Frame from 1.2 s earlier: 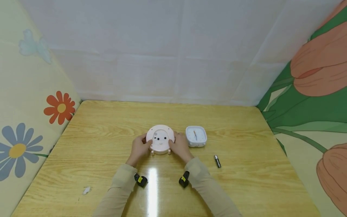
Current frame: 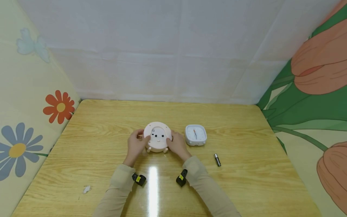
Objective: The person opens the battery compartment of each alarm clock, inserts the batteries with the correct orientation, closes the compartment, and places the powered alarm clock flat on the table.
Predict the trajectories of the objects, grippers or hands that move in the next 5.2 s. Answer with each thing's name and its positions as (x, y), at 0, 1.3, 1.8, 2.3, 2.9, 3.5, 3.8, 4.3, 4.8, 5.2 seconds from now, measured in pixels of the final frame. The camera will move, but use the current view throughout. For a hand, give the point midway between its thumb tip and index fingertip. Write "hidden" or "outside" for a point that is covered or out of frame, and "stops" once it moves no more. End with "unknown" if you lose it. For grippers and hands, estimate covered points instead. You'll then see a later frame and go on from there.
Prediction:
left hand: (148, 134) (149, 131) (150, 131) (151, 130) (155, 129) (157, 129) (157, 129) (151, 125) (154, 129) (155, 130)
right hand: (170, 135) (166, 139) (165, 141) (164, 141) (163, 138) (163, 136) (162, 133) (161, 130) stops

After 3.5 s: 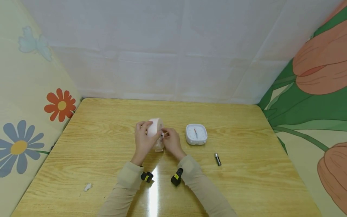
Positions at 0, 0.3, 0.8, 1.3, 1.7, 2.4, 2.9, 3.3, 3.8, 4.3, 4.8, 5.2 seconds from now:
left hand: (158, 128) (158, 128) (151, 124) (155, 128) (156, 129) (156, 129) (155, 129) (153, 130) (152, 131) (150, 131) stops

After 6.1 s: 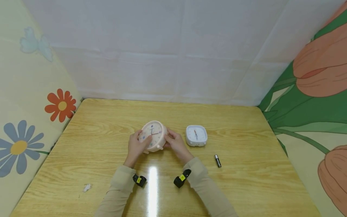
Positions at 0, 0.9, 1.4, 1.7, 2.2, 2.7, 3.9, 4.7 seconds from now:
left hand: (147, 134) (144, 136) (145, 136) (145, 136) (144, 136) (144, 139) (159, 148) (173, 145)
right hand: (166, 132) (168, 134) (168, 136) (169, 137) (169, 136) (170, 140) (187, 148) (198, 146)

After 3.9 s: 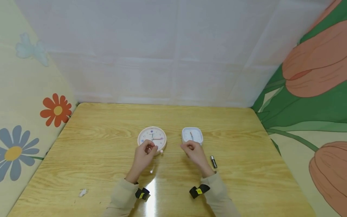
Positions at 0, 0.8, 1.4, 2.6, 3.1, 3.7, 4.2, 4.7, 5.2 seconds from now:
left hand: (156, 149) (170, 147) (178, 141) (186, 135) (188, 136) (186, 136) (185, 137) (185, 139) (187, 140)
right hand: (184, 149) (194, 147) (203, 140) (204, 135) (203, 135) (202, 136) (202, 135) (202, 134) (203, 132)

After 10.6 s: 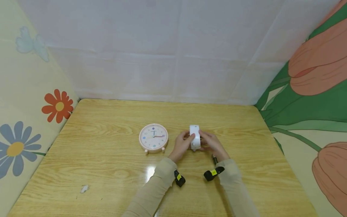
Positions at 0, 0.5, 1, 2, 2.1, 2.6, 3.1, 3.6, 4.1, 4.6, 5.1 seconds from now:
left hand: (195, 133) (192, 133) (189, 133) (186, 133) (186, 134) (186, 135) (185, 136) stops
right hand: (200, 132) (199, 132) (199, 134) (200, 136) (200, 137) (203, 138) (204, 138) (204, 137) (204, 137) (204, 137) (199, 143)

